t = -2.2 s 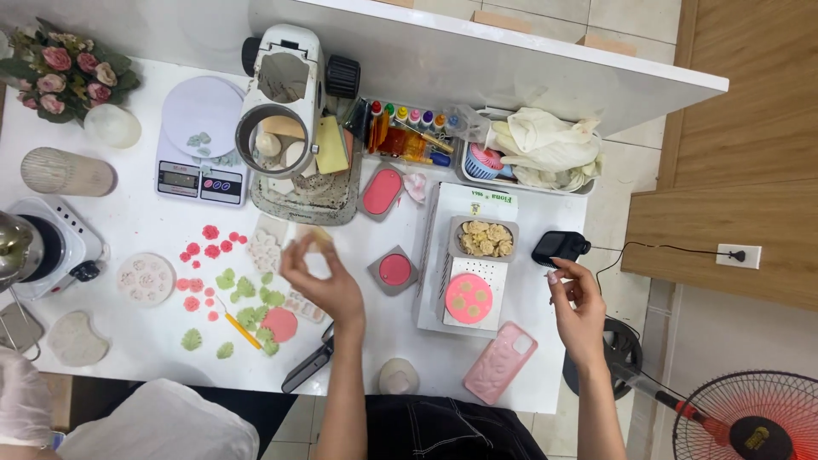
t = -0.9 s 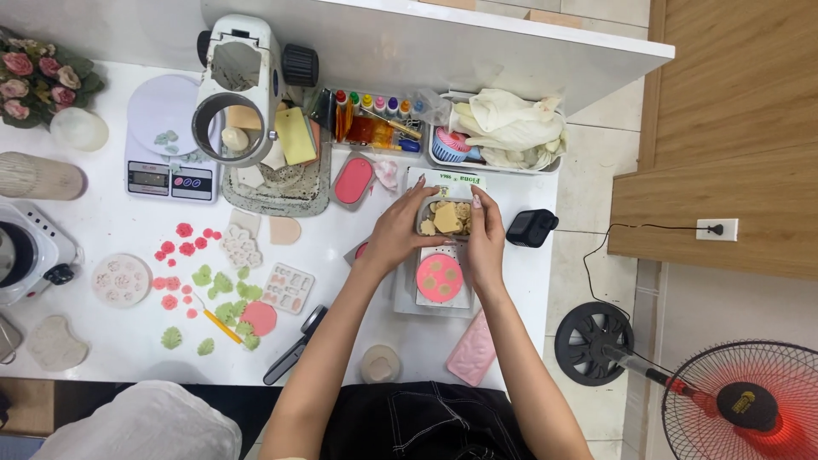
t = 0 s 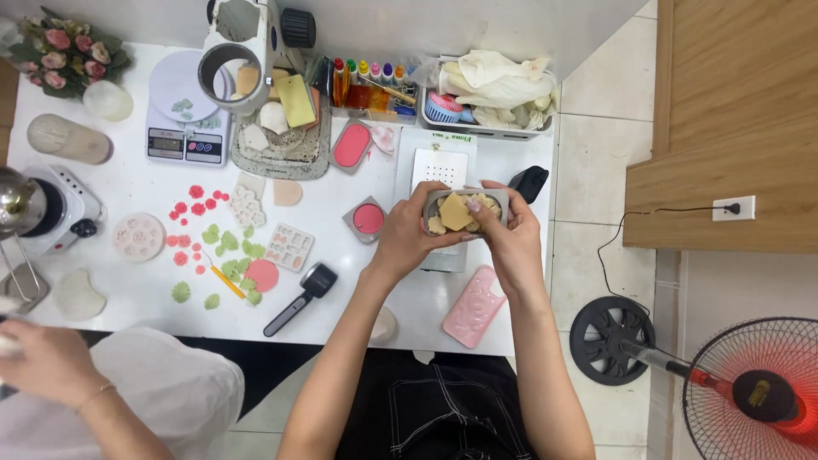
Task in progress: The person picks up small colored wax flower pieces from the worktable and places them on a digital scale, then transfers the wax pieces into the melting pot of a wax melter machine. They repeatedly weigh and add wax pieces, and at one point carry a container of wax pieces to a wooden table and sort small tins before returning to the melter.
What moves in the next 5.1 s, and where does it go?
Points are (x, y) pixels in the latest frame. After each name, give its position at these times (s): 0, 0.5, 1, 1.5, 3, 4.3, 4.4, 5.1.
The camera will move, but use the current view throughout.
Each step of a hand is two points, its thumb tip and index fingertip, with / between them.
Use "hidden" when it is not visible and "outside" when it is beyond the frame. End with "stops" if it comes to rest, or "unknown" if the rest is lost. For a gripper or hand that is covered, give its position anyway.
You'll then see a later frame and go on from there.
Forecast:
gray tray of yellow wax flowers: (465, 212) (512, 321) outside outside outside outside outside outside
yellow hexagonal wax piece: (455, 212) (504, 343) outside outside outside outside outside outside
left hand: (470, 239)/(443, 191) (532, 352)/(491, 319) outside outside outside outside outside outside
right hand: (478, 205)/(488, 181) (528, 344)/(520, 307) outside/(497, 445) outside (467, 372)/(444, 359) outside outside outside

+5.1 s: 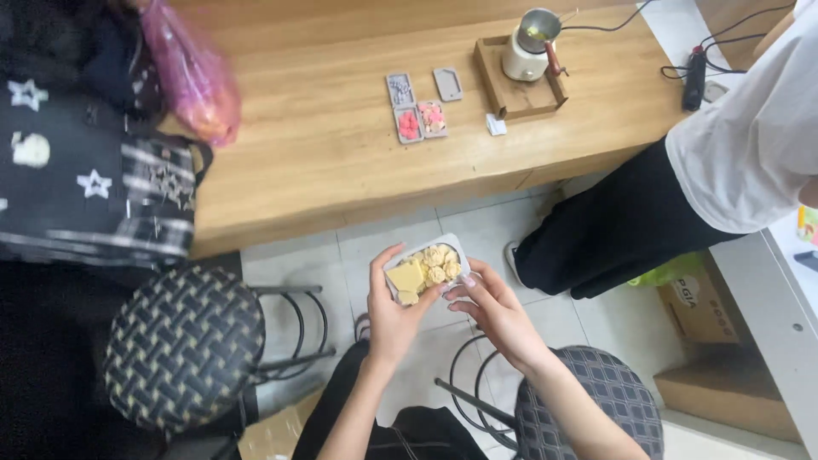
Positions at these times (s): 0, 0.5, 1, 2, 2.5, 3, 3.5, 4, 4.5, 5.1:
gray tray of yellow wax flowers: (426, 270) (371, 173) (330, 120) (356, 77) (347, 79) (351, 78) (351, 78) hidden hidden hidden
yellow hexagonal wax piece: (406, 276) (360, 178) (327, 129) (351, 85) (346, 88) (351, 87) (351, 87) hidden hidden hidden
gray tray with hexagonal recess: (447, 84) (447, 84) (447, 84) (447, 84) (421, 14) (427, 19) (579, 88) outside outside outside
left hand: (437, 284)/(401, 243) (382, 189)/(356, 163) (340, 130)/(317, 117) (364, 108)/(344, 89) (354, 107)/(332, 88) (356, 119)/(326, 91) (494, 149)/(493, 135) (621, 321)/(621, 316) outside outside
right hand: (468, 278)/(450, 261) (398, 181)/(393, 175) (340, 126)/(333, 121) (373, 68)/(369, 69) (423, 73)/(437, 62) (432, 68)/(440, 70) (594, 117)/(580, 124) outside outside outside

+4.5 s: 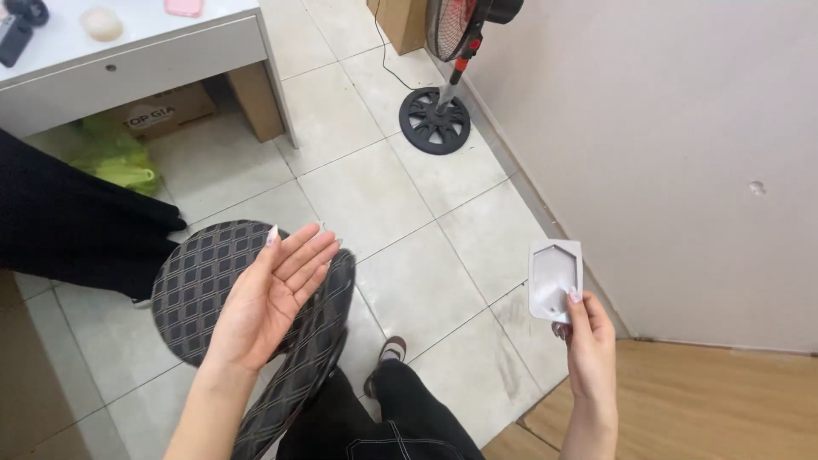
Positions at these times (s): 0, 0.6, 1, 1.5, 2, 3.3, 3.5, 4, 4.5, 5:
gray tray with hexagonal recess: (555, 280) (557, 153) (446, 33) outside outside outside stops
left hand: (267, 233)/(313, 225) (424, 116)/(423, 129) (385, 36)/(391, 60) outside outside outside outside outside outside outside
right hand: (575, 295)/(562, 296) (574, 154)/(563, 159) (458, 28)/(456, 35) outside outside outside outside outside outside outside

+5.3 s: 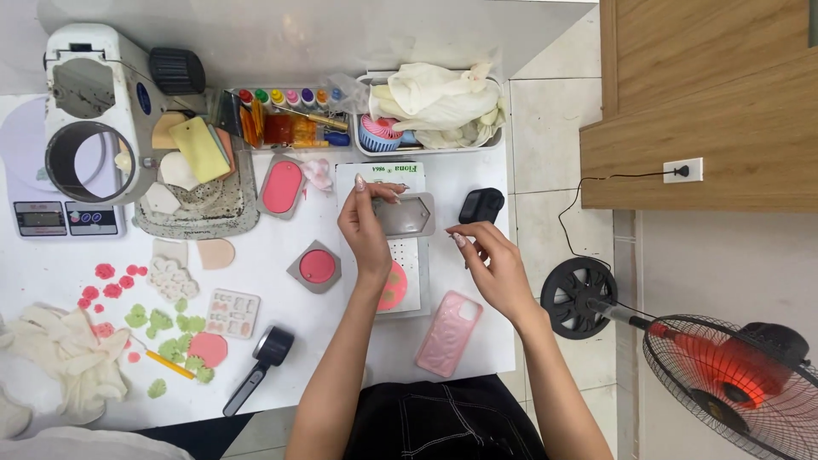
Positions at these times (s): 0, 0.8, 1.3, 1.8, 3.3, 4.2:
lavender digital scale: (58, 164) (58, 164) (58, 164) (58, 164) (58, 164) (75, 171)
left hand: (358, 181)/(391, 197) (124, 250)/(105, 257) (86, 203)/(12, 195) (95, 204)/(49, 207) (64, 174)/(34, 159) outside
right hand: (457, 238)/(451, 231) (469, 244)/(464, 234) (480, 256)/(482, 249) (472, 255)/(477, 250) (464, 255)/(469, 252) (484, 249)/(488, 246)

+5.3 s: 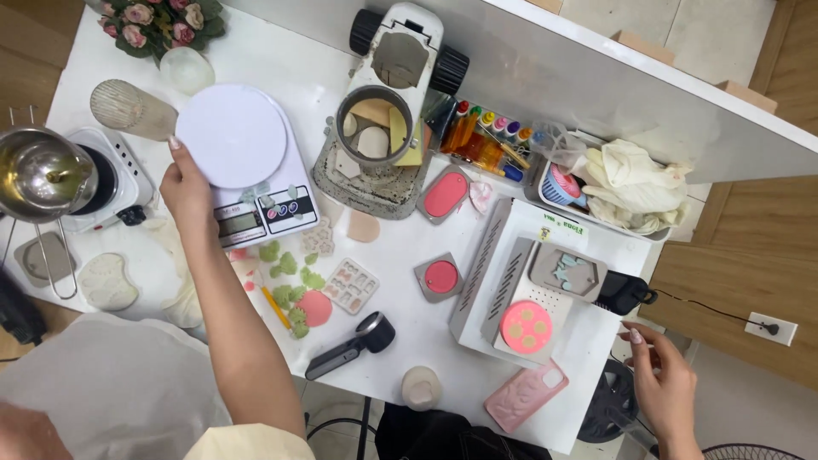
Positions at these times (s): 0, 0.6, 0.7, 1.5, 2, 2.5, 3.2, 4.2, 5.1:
lavender digital scale: (243, 161) (418, 299) (453, 295) (596, 187) (597, 185) (595, 185) (549, 189) (250, 107) (269, 90)
bunch of blue-green wax pieces: (259, 195) (500, 393) (552, 400) (681, 274) (668, 264) (629, 272) hidden (589, 288) (589, 288)
left hand: (177, 141)/(208, 162) (358, 293)/(367, 287) (395, 287)/(402, 278) (553, 166)/(538, 186) (555, 174)/(544, 192) (554, 178)/(544, 190) (484, 194)/(481, 169) (201, 58)/(198, 82) (342, 84)/(361, 61)
right hand: (634, 336)/(627, 326) (624, 391)/(625, 370) (628, 396)/(632, 372) (611, 273)/(636, 238) (592, 243)/(643, 228) (590, 266)/(607, 254) (639, 295)/(653, 286) (633, 352)/(648, 340) (621, 347)/(631, 340)

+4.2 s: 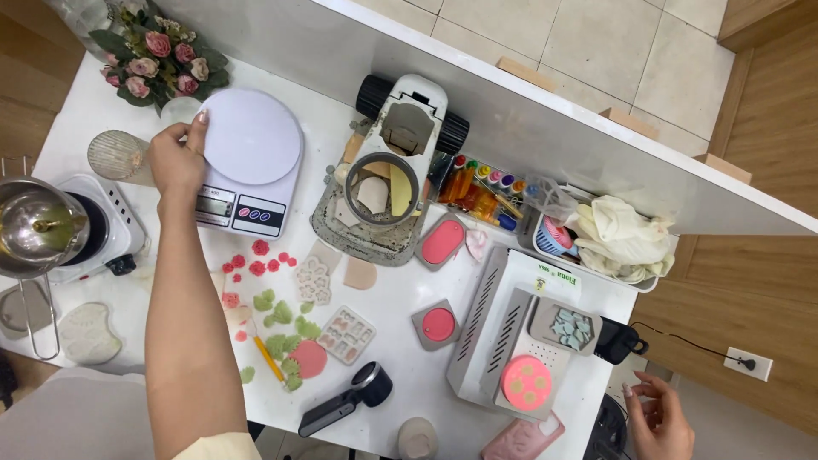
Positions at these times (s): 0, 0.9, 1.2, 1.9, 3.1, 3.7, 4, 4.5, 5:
lavender digital scale: (248, 158) (267, 141) stops
few small blue-green wax bits: (357, 125) hidden hidden hidden hidden (474, 331) (573, 333) hidden hidden
left hand: (201, 114)/(197, 134) (339, 137)/(357, 117) (343, 145)/(357, 123) (349, 140)/(362, 125) (329, 186)/(333, 175) (485, 343)/(478, 320) (584, 351)/(583, 333) (316, 258)/(309, 240) (308, 228)/(308, 208)
right hand: (628, 393)/(641, 380) (616, 387)/(625, 379) (616, 392)/(619, 383) (619, 398)/(618, 391) (616, 393)/(614, 390) (641, 405)/(636, 392) (650, 417)/(644, 403) (635, 407)/(630, 394) (601, 397)/(597, 386)

